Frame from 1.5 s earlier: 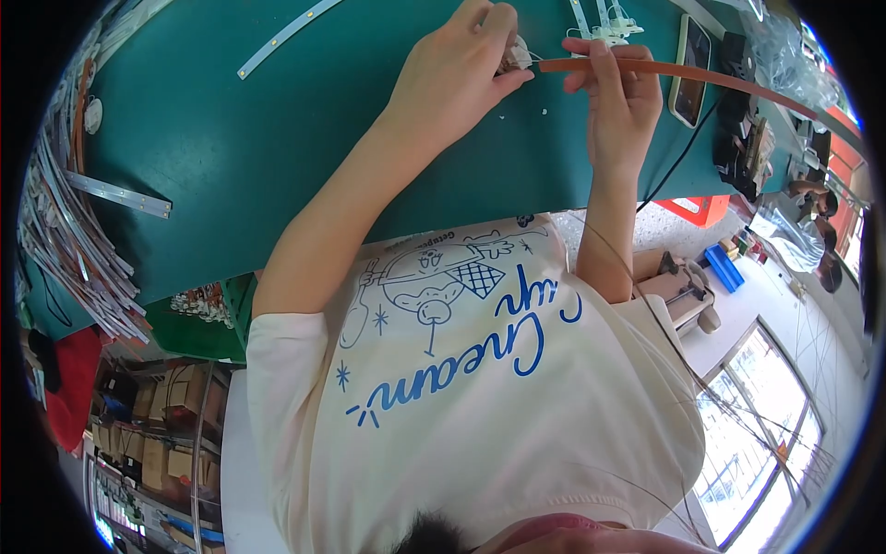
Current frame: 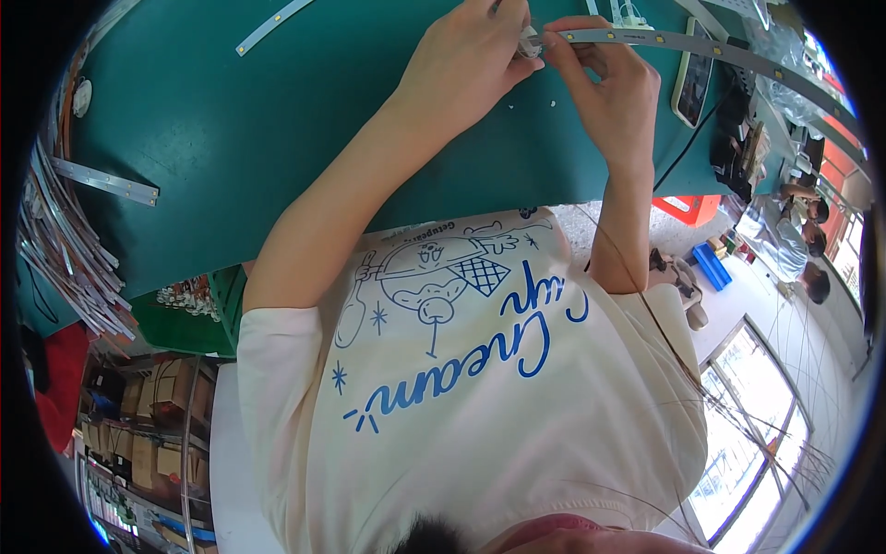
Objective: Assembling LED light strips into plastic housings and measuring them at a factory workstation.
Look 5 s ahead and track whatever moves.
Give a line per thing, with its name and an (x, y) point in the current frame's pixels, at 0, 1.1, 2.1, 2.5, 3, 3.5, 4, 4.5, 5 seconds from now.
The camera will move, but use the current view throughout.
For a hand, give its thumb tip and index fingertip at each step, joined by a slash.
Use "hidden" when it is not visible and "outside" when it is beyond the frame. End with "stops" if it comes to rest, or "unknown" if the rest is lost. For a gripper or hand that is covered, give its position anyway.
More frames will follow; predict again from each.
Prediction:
LED strip with white round base: (678, 42) (632, 12) hidden hidden hidden hidden hidden hidden hidden
LED strip with white round base: (281, 17) outside (658, 7) (661, 23) (642, 23) outside outside outside hidden
bunch of LED strips with white bases: (617, 11) (617, 11) (617, 11) (617, 11) (617, 11) (617, 11) (617, 11) (617, 11) outside
left hand: (530, 55)/(519, 21) outside outside (475, 26)/outside (477, 23)/outside (475, 10)/outside (475, 11)/outside outside outside
right hand: (552, 40)/(555, 28) (595, 35)/(594, 23) outside outside outside outside outside outside outside

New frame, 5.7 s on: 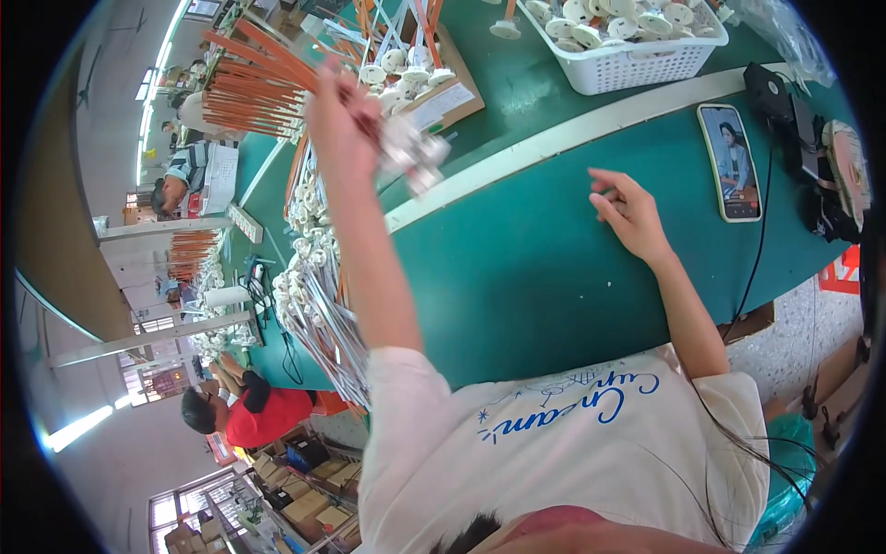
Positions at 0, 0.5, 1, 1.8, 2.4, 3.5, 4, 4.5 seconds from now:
bunch of LED strips with white bases: (339, 100) (366, 31) hidden hidden hidden hidden hidden hidden
LED strip with white round base: hidden hidden hidden (422, 153) (669, 170) (661, 171) (660, 160) (655, 165)
left hand: (328, 61)/(346, 72) (385, 29)/(365, 33) (334, 260)/(325, 257) (401, 177)/(393, 160) (587, 229)/(571, 197) (600, 237)/(581, 216) (599, 236)/(582, 215) (595, 231)/(576, 213)
right hand: (594, 198)/(587, 169) (601, 198)/(591, 177) (612, 185)/(600, 169) (539, 248)/(529, 203) (638, 178)/(611, 176) (604, 208)/(606, 200) (592, 216)/(602, 208) (586, 215)/(596, 207)

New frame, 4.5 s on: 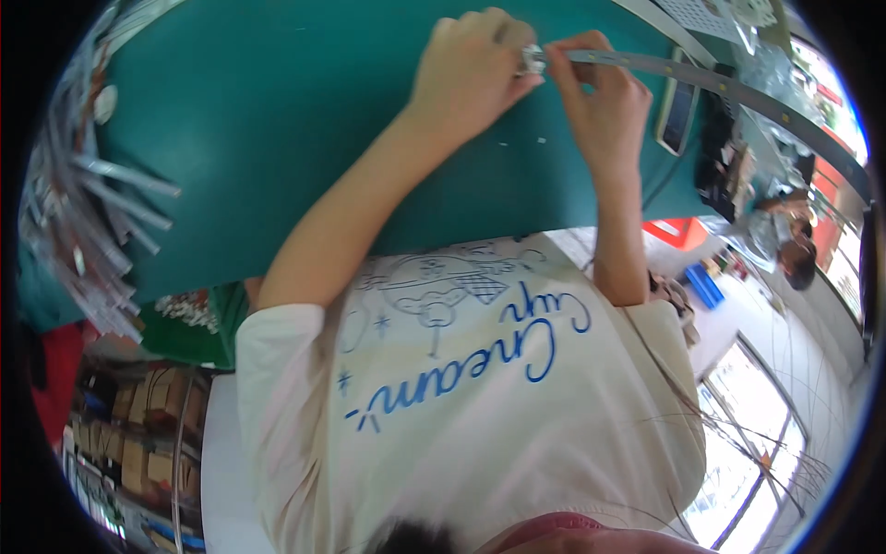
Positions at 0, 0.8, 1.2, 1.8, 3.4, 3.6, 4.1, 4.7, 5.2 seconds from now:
LED strip with white round base: (685, 72) (643, 37) outside hidden hidden hidden hidden hidden hidden
LED strip with white round base: hidden hidden (94, 58) hidden (658, 104) (667, 90) (670, 104) (664, 86) (658, 91)
left hand: (536, 74)/(527, 42) (105, 85)/(99, 89) (85, 86)/(85, 76) unknown
right hand: (557, 53)/(569, 52) (541, 58)/(544, 54) (531, 32)/(538, 28) unknown

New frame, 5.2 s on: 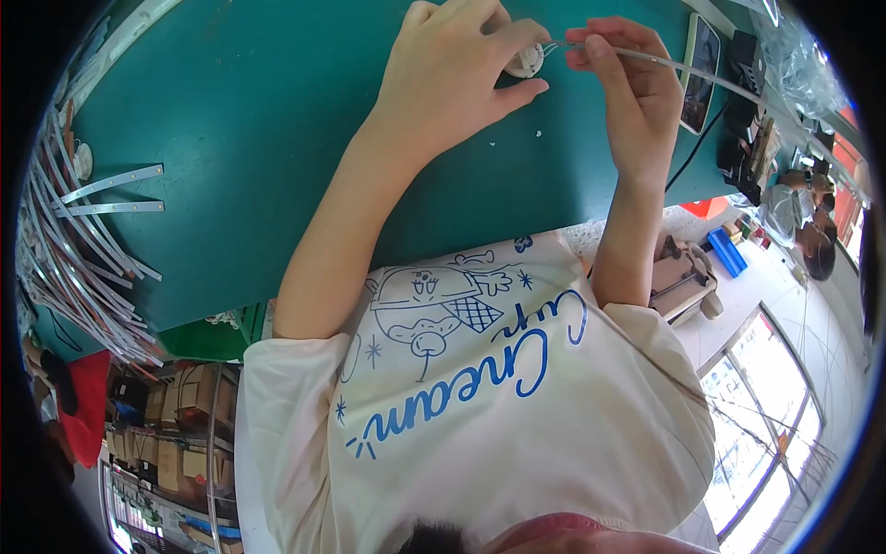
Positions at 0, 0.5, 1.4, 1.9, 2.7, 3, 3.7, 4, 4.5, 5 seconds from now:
LED strip with white round base: (671, 64) (660, 95) (694, 80) (709, 75) hidden hidden hidden hidden hidden hidden
LED strip with white round base: hidden hidden hidden hidden hidden hidden (62, 162) (47, 211) outside outside
left hand: (539, 76)/(530, 41) (519, 75)/(521, 32) (545, 66)/(523, 37) (550, 63)/(529, 38) (500, 44)/outside (176, 150)/(128, 146) (91, 199)/(77, 209) (67, 245)/(80, 228) outside (444, 53)/(442, 3)
right hand: (597, 44)/(591, 25) (592, 76)/(591, 45) (578, 53)/(591, 45) (583, 45)/(585, 50) unknown

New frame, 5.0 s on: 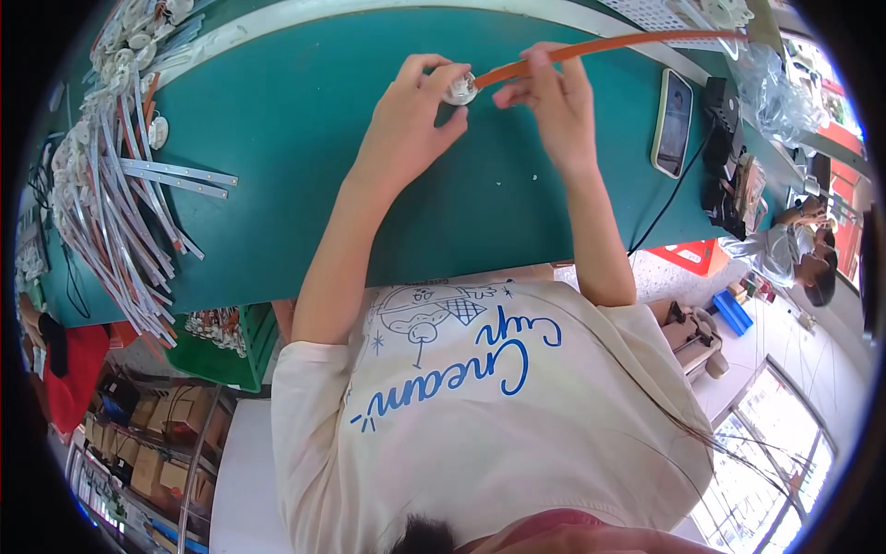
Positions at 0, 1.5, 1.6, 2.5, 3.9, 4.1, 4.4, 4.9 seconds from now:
LED strip with white round base: (588, 47) (633, 85) (632, 84) (637, 93) (631, 93) (643, 83) outside hidden
orange-backed LED strip: (173, 181) (173, 181) (173, 181) (173, 181) (173, 181) (173, 181) (173, 181) (155, 175)
left hand: (464, 114)/(465, 74) (503, 115)/(473, 97) (504, 114)/(473, 97) (502, 112)/(477, 97) (504, 103)/(479, 90) (499, 112)/(466, 64) (406, 75)/(355, 39) (227, 165)/(215, 153)
right hand: (522, 62)/(514, 58) (508, 99)/(519, 89) (510, 98)/(521, 89) (514, 98)/(525, 91) (507, 93)/(518, 87) (510, 82)/(519, 76) outside unknown

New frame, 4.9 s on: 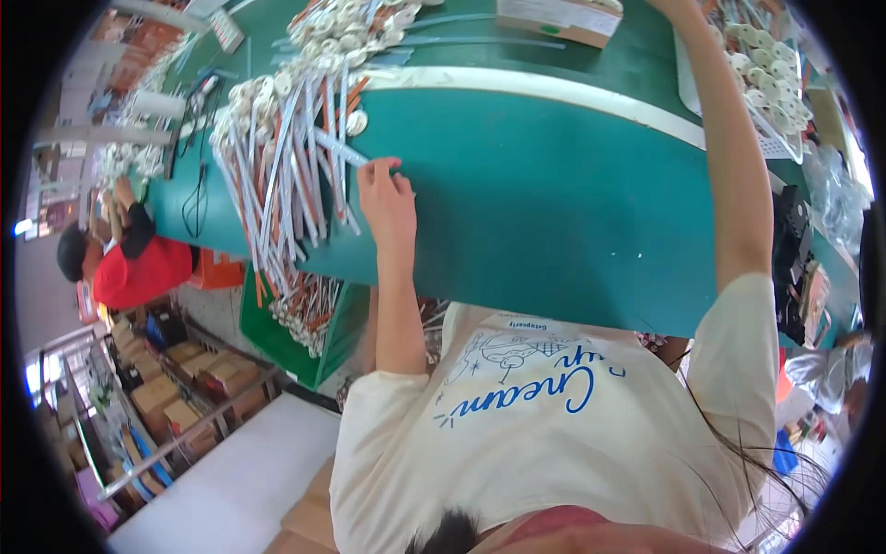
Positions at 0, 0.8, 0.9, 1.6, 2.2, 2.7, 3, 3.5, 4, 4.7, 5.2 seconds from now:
LED strip with white round base: hidden hidden hidden hidden (602, 199) (717, 255) (705, 178) (746, 212) (742, 209) (739, 225) (740, 236)
silver-faced LED strip: (343, 150) (412, 177) (430, 196) stops
orange-backed LED strip: (341, 154) (402, 169) (449, 217) stops
left hand: (400, 177)/(393, 163) (386, 165)/(373, 157) (342, 143)/(328, 140) (317, 112)/(297, 108) (532, 72)/(529, 58) (645, 177)/(651, 157) (639, 199)/(647, 183) (653, 205)/(662, 180) (649, 217)/(659, 188) (657, 227)/(652, 197) (661, 223)/(659, 201)
right hand: outside (446, 189)/(418, 175) (471, 199)/(439, 184) (579, 191)/(573, 155) (593, 195)/(615, 138) (675, 192)/(657, 186) (656, 181)/(659, 175) (680, 199)/(682, 191) (682, 196)/(680, 192) (684, 207)/(687, 205) (687, 218)/(693, 212)

